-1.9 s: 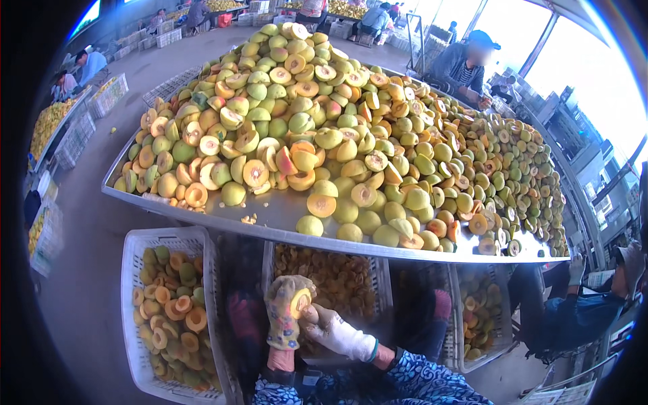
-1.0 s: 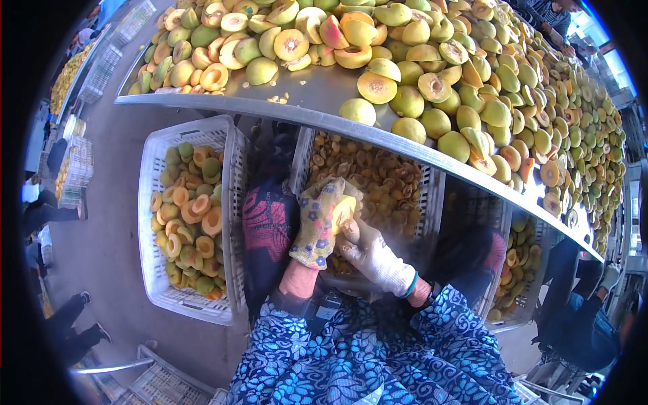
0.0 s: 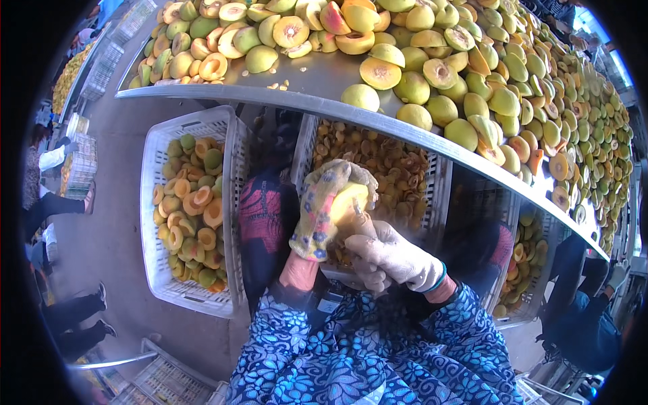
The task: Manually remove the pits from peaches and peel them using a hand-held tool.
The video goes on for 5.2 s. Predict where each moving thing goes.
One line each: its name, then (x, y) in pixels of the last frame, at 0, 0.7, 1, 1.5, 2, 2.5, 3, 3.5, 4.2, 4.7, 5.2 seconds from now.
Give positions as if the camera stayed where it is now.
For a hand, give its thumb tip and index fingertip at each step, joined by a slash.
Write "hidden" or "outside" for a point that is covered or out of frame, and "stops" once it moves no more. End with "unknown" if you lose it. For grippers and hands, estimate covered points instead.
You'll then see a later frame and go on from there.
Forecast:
wooden-handled pitting tool: (363, 223) (391, 240) (395, 240) (364, 227) (365, 222) (358, 216) (352, 217) (368, 221) (371, 237) (362, 211) (344, 209)
yellow-green peach half: (349, 202) (384, 198) (396, 179) (360, 191) (357, 201) (357, 190) (345, 197) (357, 203) (379, 219) (317, 181) hidden
left hand: (344, 181)/(348, 180) (409, 192)/(404, 184) (417, 181)/(407, 174) (383, 186)/(381, 195) (352, 167)/(372, 174) (351, 161)/(368, 179) (336, 161)/(355, 184) (347, 163)/(370, 182) (382, 188)/(393, 204) (280, 142)/(322, 146) (179, 212)/(164, 200)
right hand: (348, 242)/(344, 250) (375, 252)/(370, 255) (379, 235)/(379, 246) (355, 243)/(347, 246) (354, 240)/(351, 230) (350, 233)/(340, 234) (342, 231)/(351, 251) (365, 239)/(371, 258) (369, 256)/(376, 275) (356, 225)/(363, 206) (345, 220)/(350, 218)

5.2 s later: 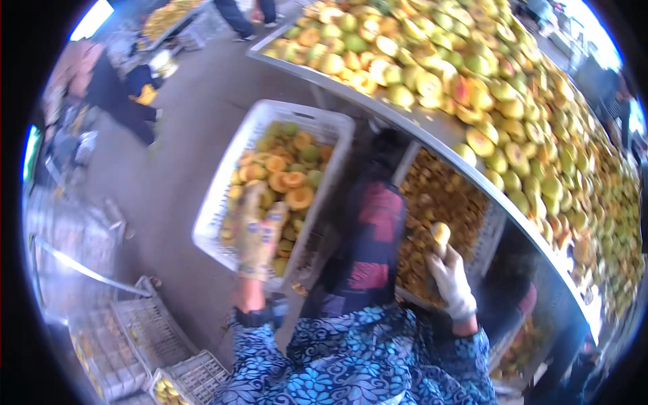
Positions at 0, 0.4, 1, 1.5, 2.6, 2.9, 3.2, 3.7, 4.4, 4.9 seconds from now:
wooden-handled pitting tool: (439, 248) (449, 251) (464, 255) (464, 273) (496, 302) (459, 308) (462, 302) (471, 313) (456, 300) (449, 311)
yellow-green peach half: (479, 142) (479, 142) (479, 142) (486, 139) (474, 278) (469, 300) (476, 306) (487, 314) (482, 304) (486, 324)
left hand: (307, 201)/(291, 183) (454, 240)/(461, 231) (477, 197)/(491, 174) (498, 158)/(491, 143) (474, 260)/(484, 243) (463, 277)/(477, 268) (475, 279)/(484, 279) (485, 311)/(493, 273) (473, 275)/(485, 270) (498, 293)/(481, 300)
right hand: (439, 257)/(440, 256) (436, 261)/(430, 271) (457, 271)/(468, 265) (465, 277)/(466, 270) (478, 316)/(475, 304) (445, 321)/(453, 313) (446, 316)/(450, 304) (460, 327)/(449, 317) (446, 317)/(443, 309) (438, 329)/(430, 329)

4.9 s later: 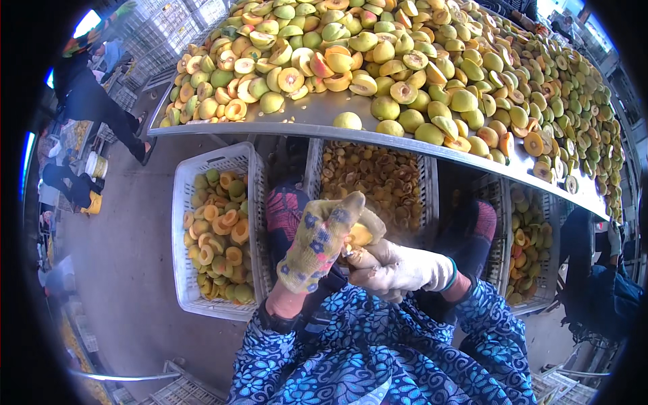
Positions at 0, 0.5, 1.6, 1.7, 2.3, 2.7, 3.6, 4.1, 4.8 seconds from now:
wooden-handled pitting tool: (358, 257) (375, 245) (372, 227) (368, 227) (358, 242) (351, 250) (352, 246) (380, 238) (374, 248)
yellow-green peach half: (357, 236) hidden (203, 253) stops
yellow-green peach half: (347, 122) (347, 122) (320, 186) (320, 193) (344, 221) (338, 228) (359, 217) hidden hidden
left hand: (362, 200)/(371, 225) (222, 226)/(215, 204) (273, 153)/(326, 149) (276, 160)/(327, 154) (322, 203)/(349, 193) (328, 214)/(345, 201) (352, 175)/(364, 205) (208, 210)/(200, 198) (369, 101)/(368, 89)
right hand: (354, 279)/(351, 284) (378, 257)/(385, 244) (365, 249)/(375, 237) (361, 248)/(372, 236) (347, 264)/(348, 249) (348, 267)/(343, 264) (350, 264)/(364, 278) (369, 253)/(371, 239) (373, 261)/(376, 243)

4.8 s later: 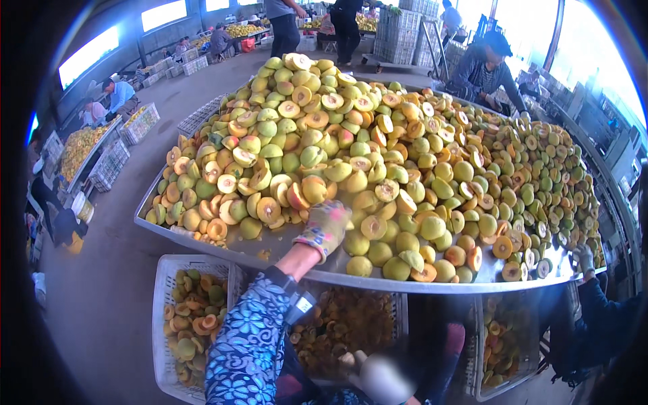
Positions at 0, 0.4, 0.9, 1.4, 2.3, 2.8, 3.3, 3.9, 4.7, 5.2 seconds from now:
wooden-handled pitting tool: (347, 360) (352, 352) (321, 377) (333, 382) (332, 372) (331, 367) (372, 303) (338, 348) (345, 352) (349, 353)
yellow-green peach half: (342, 215) (300, 324) (303, 371) (325, 374) hidden hidden hidden hidden hidden hidden
red-blushed peach half: (297, 196) (297, 196) (297, 196) (297, 196) (297, 196) (286, 191) (344, 315) (327, 341) (347, 338) (274, 320)
left hand: (342, 228)/(341, 216) (278, 302)/(306, 292) (279, 367)/(306, 341) (303, 359)/(331, 357) (194, 327)/(179, 309) (294, 212)/(296, 192) (345, 333)/(339, 296) (301, 326)/(324, 311) (348, 323)/(351, 327) (354, 327)/(356, 325)
right hand: (347, 372)/(349, 357) (342, 372)/(351, 362) (310, 392)/(317, 377) (322, 400)/(317, 393) (344, 373)/(350, 364) (335, 378)/(345, 369) (358, 316)/(349, 314) (329, 363)/(334, 350) (339, 365)/(346, 377) (338, 367)/(342, 370)

